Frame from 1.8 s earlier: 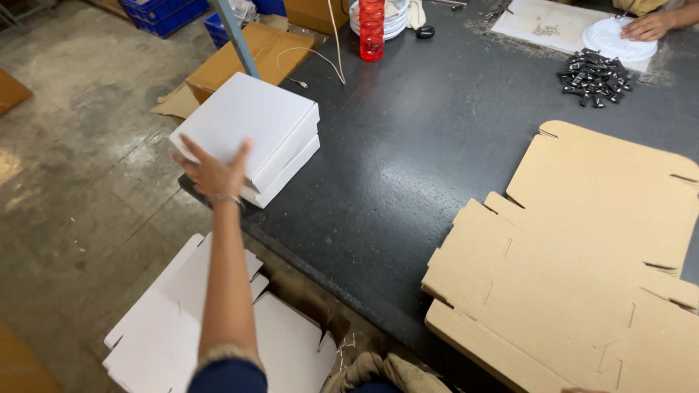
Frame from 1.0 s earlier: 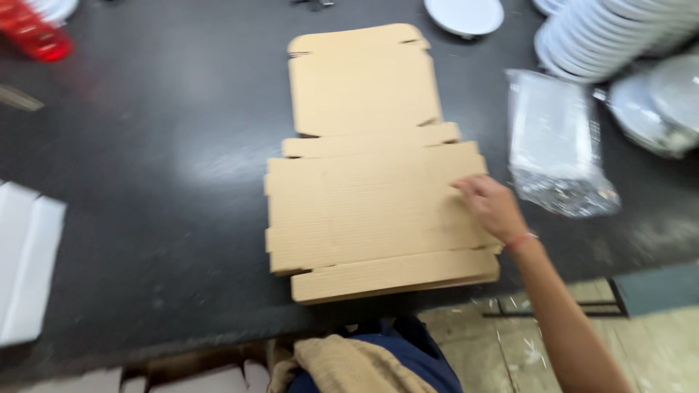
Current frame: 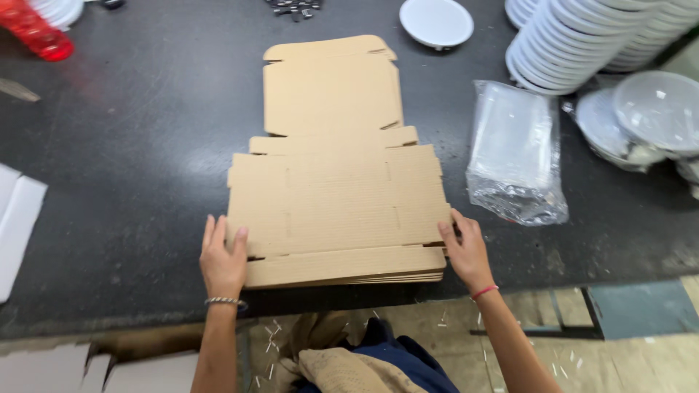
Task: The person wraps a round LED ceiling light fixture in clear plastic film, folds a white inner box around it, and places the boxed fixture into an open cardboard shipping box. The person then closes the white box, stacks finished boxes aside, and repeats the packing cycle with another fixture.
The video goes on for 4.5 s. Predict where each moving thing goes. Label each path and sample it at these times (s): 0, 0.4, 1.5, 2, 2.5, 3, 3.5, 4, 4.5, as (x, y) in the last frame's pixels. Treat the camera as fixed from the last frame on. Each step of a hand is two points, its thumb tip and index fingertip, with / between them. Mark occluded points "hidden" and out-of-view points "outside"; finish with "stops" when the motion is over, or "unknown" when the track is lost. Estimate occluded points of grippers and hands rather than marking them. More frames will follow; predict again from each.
brown and white foldable cardboard box: (339, 186) (345, 179) (343, 172) (341, 173) (347, 175) (352, 179) (356, 178) (352, 178) (363, 175)
left hand: (244, 230)/(222, 217) (235, 226)/(226, 211) (295, 244)/(285, 224) (366, 244)/(341, 214) (300, 138)/(293, 150) (330, 173)/(326, 155) (316, 131)/(314, 145) (258, 133)/(275, 135) (331, 305)/(317, 279)
right hand: (444, 226)/(452, 213) (465, 211)/(464, 203) (439, 222)/(443, 203) (360, 243)/(374, 216) (392, 136)/(395, 142) (385, 170)/(390, 153) (401, 133)/(397, 151) (452, 134)/(430, 142) (405, 304)/(406, 283)

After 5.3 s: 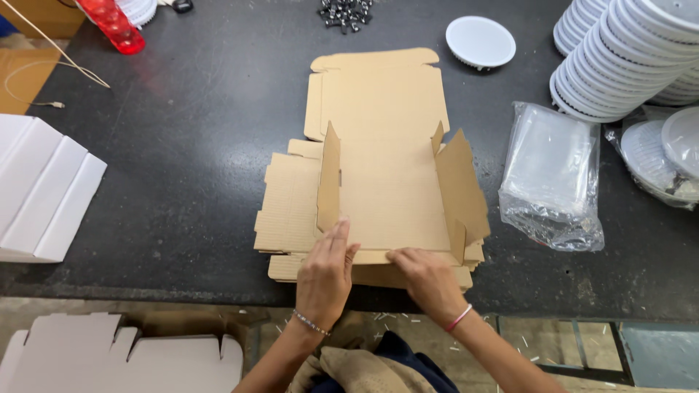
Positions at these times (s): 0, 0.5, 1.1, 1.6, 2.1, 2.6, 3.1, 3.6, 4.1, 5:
brown and white foldable cardboard box: (388, 175) (392, 167) (398, 160) (398, 166) (404, 165) (395, 151) (416, 166) (415, 155) (424, 175) (415, 165)
left hand: (355, 246)/(344, 222) (323, 112)/(344, 117) (325, 126)/(343, 138) (349, 150)/(338, 148) (361, 167)/(335, 148) (350, 182)/(321, 175) (399, 231)/(386, 216) (383, 222)/(377, 213) (394, 254)/(383, 218) (347, 227)/(356, 220)
right hand: (406, 268)/(392, 253) (409, 250)/(404, 246) (409, 252)/(403, 246) (399, 260)/(361, 238) (393, 260)/(390, 248) (392, 244)/(389, 222) (412, 239)/(420, 231) (403, 237)/(413, 232) (501, 262)/(479, 234) (458, 256)/(451, 222)

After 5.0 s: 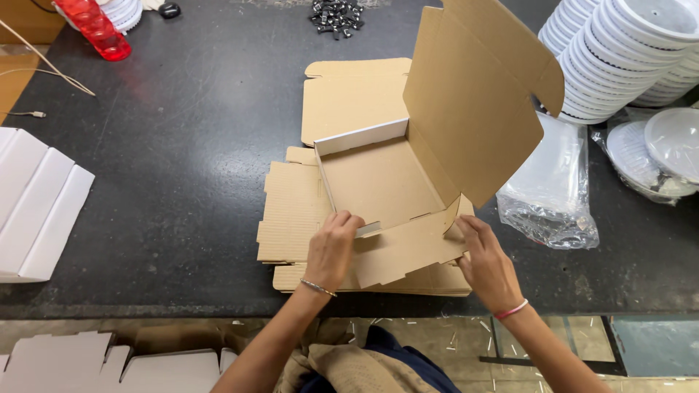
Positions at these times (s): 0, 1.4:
brown and white foldable cardboard box: (415, 169) (412, 155)
left hand: (350, 233)/(359, 225) (378, 217)/(374, 202)
right hand: (461, 257)/(454, 225) (435, 199)/(415, 192)

